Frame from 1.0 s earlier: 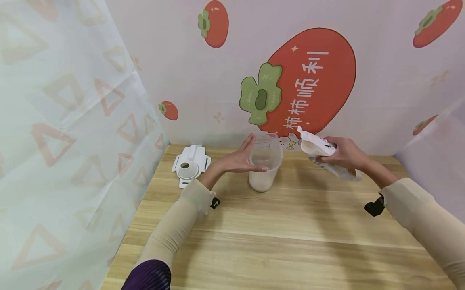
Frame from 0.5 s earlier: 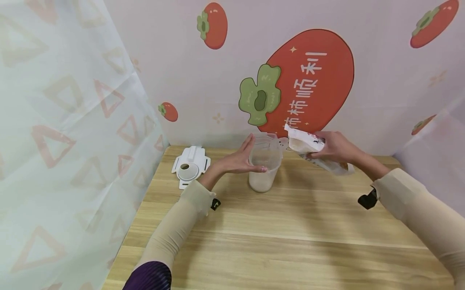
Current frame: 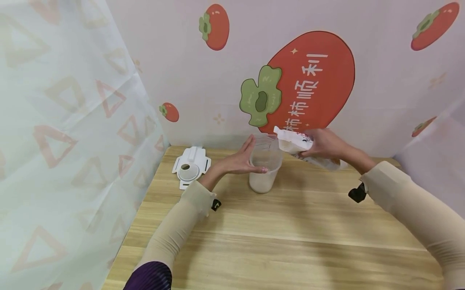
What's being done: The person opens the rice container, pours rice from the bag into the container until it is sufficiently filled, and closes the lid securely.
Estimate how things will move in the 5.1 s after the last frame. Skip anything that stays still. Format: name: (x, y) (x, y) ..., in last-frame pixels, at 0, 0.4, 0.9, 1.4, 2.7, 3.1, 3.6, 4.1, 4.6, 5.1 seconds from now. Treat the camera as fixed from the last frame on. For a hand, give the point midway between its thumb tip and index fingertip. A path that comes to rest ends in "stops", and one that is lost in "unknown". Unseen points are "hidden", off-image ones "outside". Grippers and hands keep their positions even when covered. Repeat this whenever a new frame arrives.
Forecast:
white printed rice bag: (305, 147) (300, 144) (295, 141) (293, 138) (290, 135) (289, 135) stops
right hand: (298, 144) (296, 144) (291, 141) (290, 139) stops

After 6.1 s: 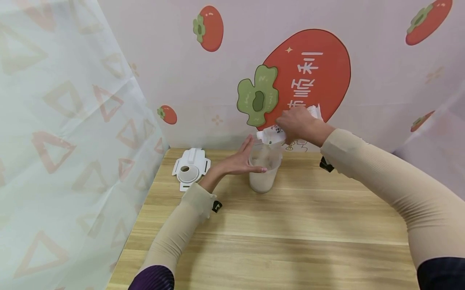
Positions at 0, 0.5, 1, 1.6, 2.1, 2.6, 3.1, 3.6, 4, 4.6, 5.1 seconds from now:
right hand: (285, 136) (286, 134) (286, 134) (285, 133) (280, 128) (274, 124) (275, 125) (273, 126) (272, 126) (273, 127) (282, 134)

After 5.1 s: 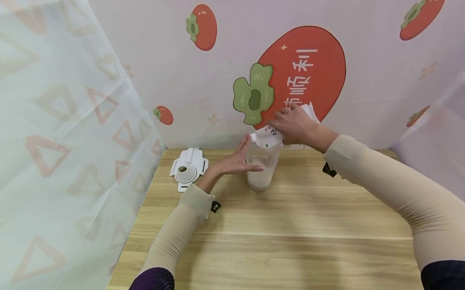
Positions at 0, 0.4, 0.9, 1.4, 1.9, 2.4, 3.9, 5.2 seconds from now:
white printed rice bag: (282, 129) (284, 132) (288, 134) (292, 137) (295, 139) (302, 142) (332, 154) (343, 162)
right hand: (278, 133) (281, 134) (282, 134) (283, 136) (283, 138) (289, 140) (325, 156) (339, 165)

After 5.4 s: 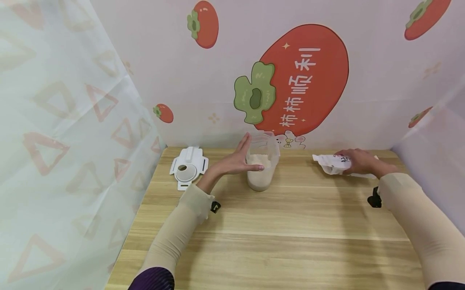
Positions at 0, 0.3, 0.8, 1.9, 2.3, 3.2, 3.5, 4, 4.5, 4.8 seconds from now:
right hand: (340, 166) (340, 167) (340, 167) (337, 160) (331, 159) (310, 160) (304, 161) (293, 162) (284, 163) (280, 164)

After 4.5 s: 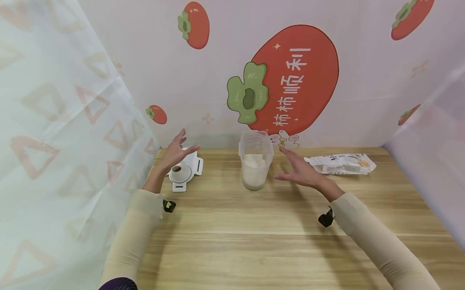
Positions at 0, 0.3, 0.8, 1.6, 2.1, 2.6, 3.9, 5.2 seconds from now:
white container lid with spout: (184, 168) (184, 168) (184, 168) (184, 168) (184, 168) (185, 168) (187, 168) (194, 161)
left hand: (190, 137) (184, 138) (179, 142) (181, 149) (182, 152) (183, 154) (185, 155) (191, 147)
right hand: (277, 162) (274, 163) (269, 163) (262, 161) stops

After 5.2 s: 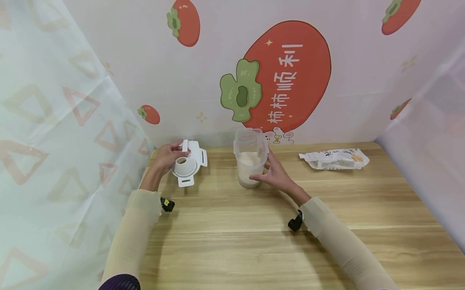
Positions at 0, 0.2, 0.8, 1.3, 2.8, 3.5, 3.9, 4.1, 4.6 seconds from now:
white container lid with spout: (188, 161) (190, 160) (196, 157) (202, 154) (226, 146) (237, 145) (243, 145) (246, 145) (251, 146)
left hand: (185, 147) (187, 145) (193, 141) (199, 137) (223, 128) (235, 127) (241, 127) (243, 127) (249, 128)

